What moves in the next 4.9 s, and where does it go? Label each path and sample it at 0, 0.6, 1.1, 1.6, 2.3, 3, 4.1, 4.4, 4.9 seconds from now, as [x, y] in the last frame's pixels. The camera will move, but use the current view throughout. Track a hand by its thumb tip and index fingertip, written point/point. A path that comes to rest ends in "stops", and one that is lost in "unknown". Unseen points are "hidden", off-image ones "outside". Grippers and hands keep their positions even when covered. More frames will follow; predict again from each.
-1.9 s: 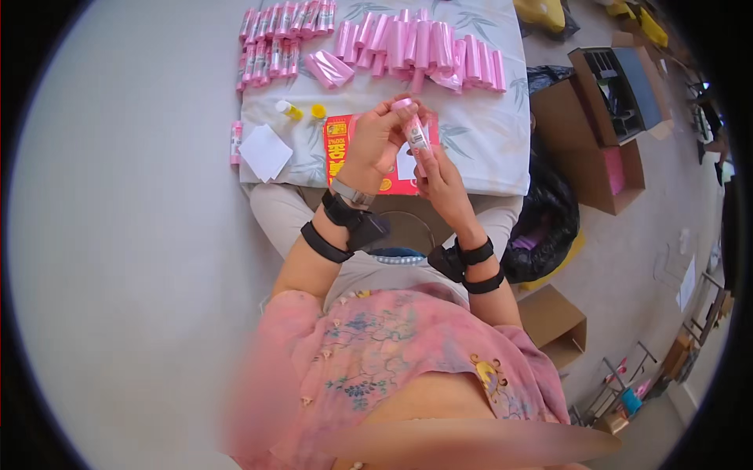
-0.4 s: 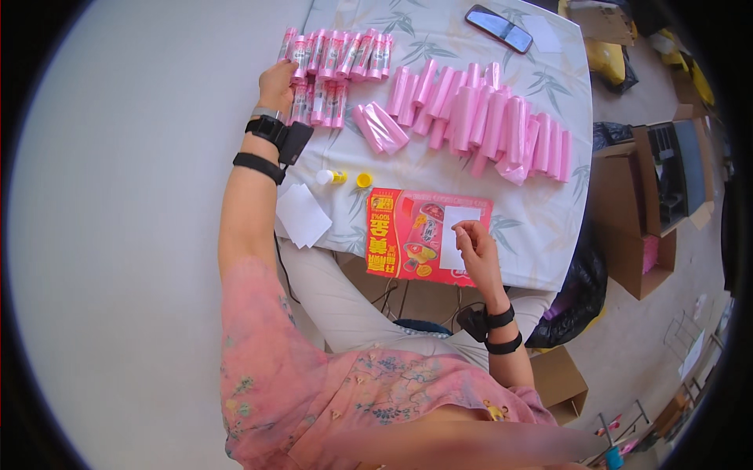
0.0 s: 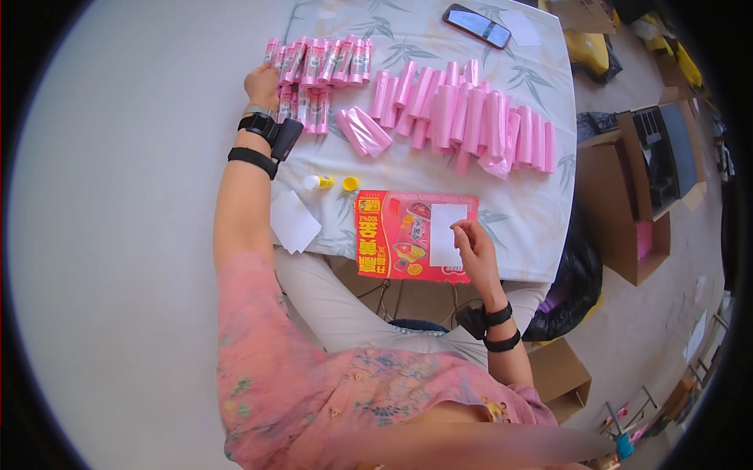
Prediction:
pink bag roll: [442, 115] [442, 115] [436, 105] [480, 251] [465, 291] [450, 249] stops
left hand: [279, 67]/[275, 61] [453, 141]/[435, 124] [436, 123]/[431, 123] [449, 268]/[464, 240] [439, 289]/[444, 267] [438, 245]/[441, 237] [437, 249]/[441, 238] [439, 255]/[440, 242] [442, 258]/[446, 251]
right hand: [457, 231]/[454, 230] [464, 244]/[463, 240] [476, 259]/[475, 254] [483, 264]/[492, 238] [478, 283]/[489, 263] [468, 241]/[466, 239] stops

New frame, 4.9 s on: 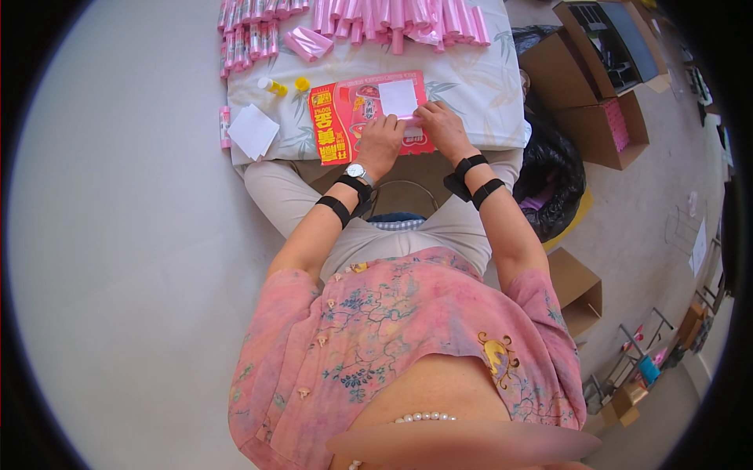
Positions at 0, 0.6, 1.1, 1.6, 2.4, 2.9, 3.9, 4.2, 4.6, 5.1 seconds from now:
pink bag roll: [402, 122] [404, 121] [403, 120] [402, 117] [404, 115] [404, 115] [402, 110] [402, 109] [391, 94] [334, 77]
white-backed printed paper label: [399, 102] [399, 102] [400, 102] [400, 103] [401, 101] [400, 101] [397, 96] [400, 96] [400, 92] [336, 69]
left hand: [398, 138]/[400, 128] [403, 137]/[402, 126] [395, 129]/[393, 124] [394, 121]/[391, 111] [392, 121]/[391, 113] [392, 118]/[390, 113] [400, 123]/[403, 107] [402, 120]/[404, 106] [396, 100]/[394, 89] [327, 76]/[330, 70]
right hand: [423, 122]/[419, 116] [420, 124]/[418, 115] [426, 123]/[417, 115] [424, 120]/[416, 112] [424, 117]/[417, 107] [419, 118]/[417, 109] [428, 128]/[425, 115] [409, 148]/[406, 127] [406, 142]/[409, 122] [400, 117]/[396, 99]

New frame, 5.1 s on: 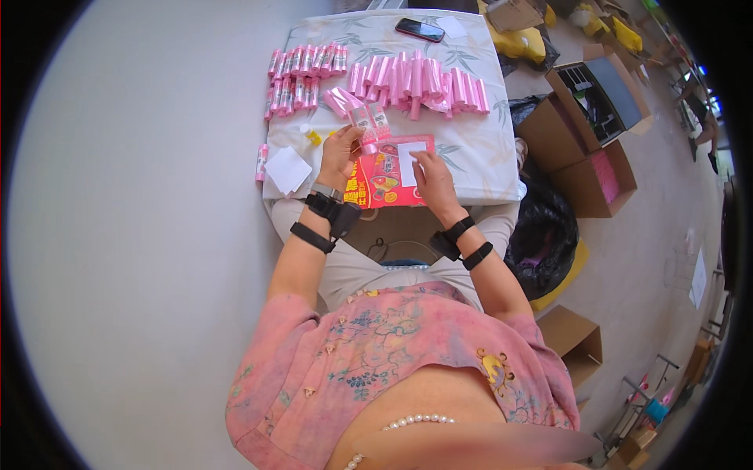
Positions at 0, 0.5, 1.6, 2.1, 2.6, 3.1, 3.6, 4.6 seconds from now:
pink bag roll: [365, 132] [441, 114] [481, 138] [483, 140] [484, 141] [487, 143] stops
white-backed printed paper label: [371, 122] [432, 102] [477, 126] [478, 128] [480, 127] [486, 130] [488, 136] [489, 139]
left hand: [360, 130]/[362, 126] [441, 134]/[439, 107] [471, 156]/[485, 129] [472, 156]/[492, 133] [471, 154]/[492, 132] [476, 155]/[497, 135] [473, 154]/[492, 137] [478, 152]/[492, 139]
right hand: [415, 170]/[413, 155] [444, 137]/[439, 112] [488, 149]/[483, 130] [486, 152]/[488, 131] [490, 153]/[490, 132] [495, 153]/[495, 135] stops

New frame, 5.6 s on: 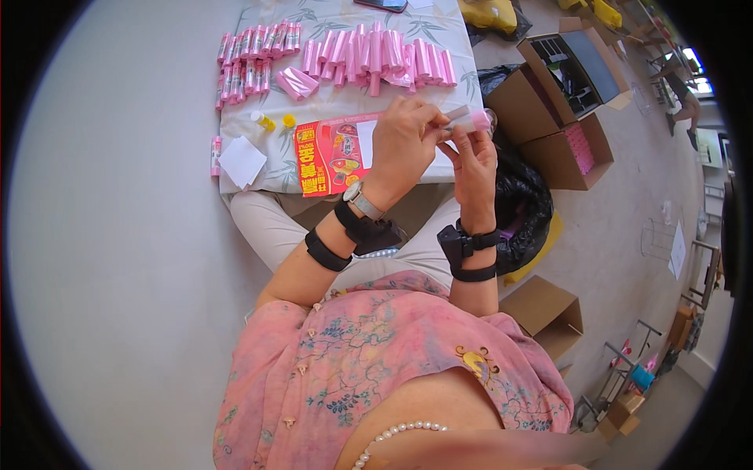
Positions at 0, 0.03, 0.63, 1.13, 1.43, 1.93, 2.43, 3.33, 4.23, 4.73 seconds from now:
pink bag roll: [449, 126] [450, 126] [461, 125] [457, 129] [450, 131] [450, 131] [449, 130] [462, 131] [439, 131] [429, 127]
white-backed printed paper label: [454, 120] [454, 120] [462, 123] [462, 128] [454, 129] [454, 129] [452, 130] [462, 131] [439, 131] [429, 127]
left hand: [443, 130]/[441, 121] [443, 131]/[442, 120] [441, 137]/[455, 113] [434, 141]/[451, 123] [419, 146]/[442, 128] [422, 145]/[442, 129] [423, 146]/[434, 132] [428, 148]/[447, 136] [401, 151]/[421, 139] [397, 149]/[394, 140]
right hand: [458, 128]/[455, 115] [458, 128]/[455, 116] [467, 131]/[462, 114] [462, 134]/[456, 114] [461, 132]/[445, 115] [453, 132]/[444, 115] [450, 135]/[443, 115] [468, 127]/[452, 113] [468, 119]/[437, 117] [485, 118]/[439, 109]

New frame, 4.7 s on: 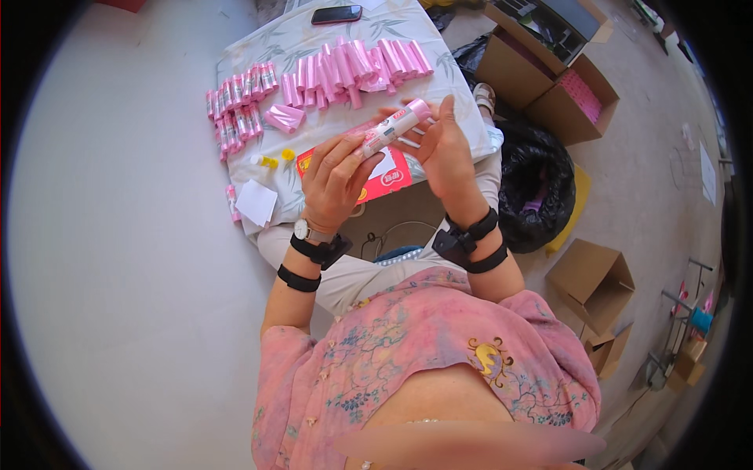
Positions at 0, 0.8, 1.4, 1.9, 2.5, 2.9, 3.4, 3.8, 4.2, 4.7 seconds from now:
pink bag roll: [392, 129] [355, 145] [232, 107] [225, 90] [221, 98] stops
pink bag roll: [288, 90] [288, 90] [288, 90] [288, 90] [288, 90] [290, 88] [300, 75] [345, 120] [371, 151] [388, 156]
white-backed printed paper label: [392, 129] [357, 146] [232, 107] [225, 90] [221, 98] stops
left hand: [375, 157]/[363, 153] [363, 154]/[362, 144] [237, 108]/[237, 104] [231, 89]/[221, 90] [278, 89]/[273, 87] [293, 94]/[285, 97] [295, 88]/[303, 81] [355, 144]/[342, 125] [362, 176]/[349, 154] [387, 178]/[373, 163]
right hand: [451, 99]/[404, 106] [372, 156]/[373, 143] [368, 159]/[365, 152] [387, 155]/[384, 146] [383, 154]/[379, 144] [394, 155]/[392, 145] [382, 135]/[378, 124] [352, 139]/[357, 120] [372, 163]/[368, 148] [395, 126]/[390, 129]

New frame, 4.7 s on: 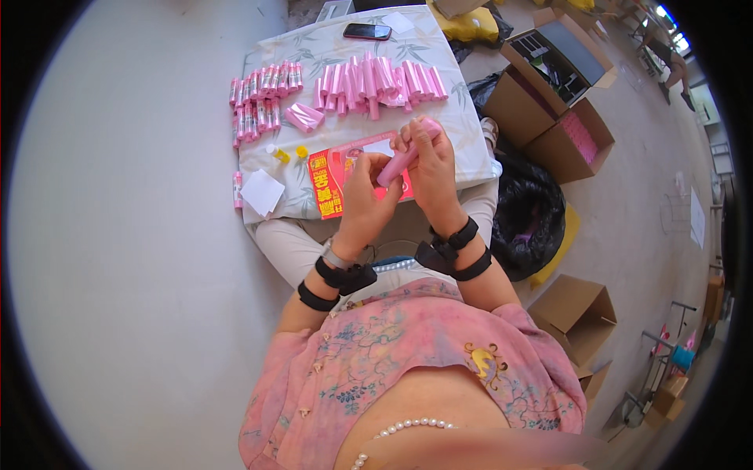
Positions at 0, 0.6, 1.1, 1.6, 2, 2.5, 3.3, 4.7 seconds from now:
pink bag roll: [407, 154] [401, 158] [407, 160] [401, 173] [388, 174] stops
left hand: [400, 176]/[389, 161] [399, 172]/[394, 167] [405, 170]/[398, 161] [393, 171]/[402, 187] [380, 178]/[383, 168] [376, 178]/[379, 167] [374, 180]/[373, 171] [383, 185]/[382, 173]
right hand: [418, 127]/[412, 130] [387, 129]/[396, 139] [406, 120]/[408, 120] [415, 136]/[410, 134] [401, 166]/[396, 173] [400, 173]/[390, 163] stops

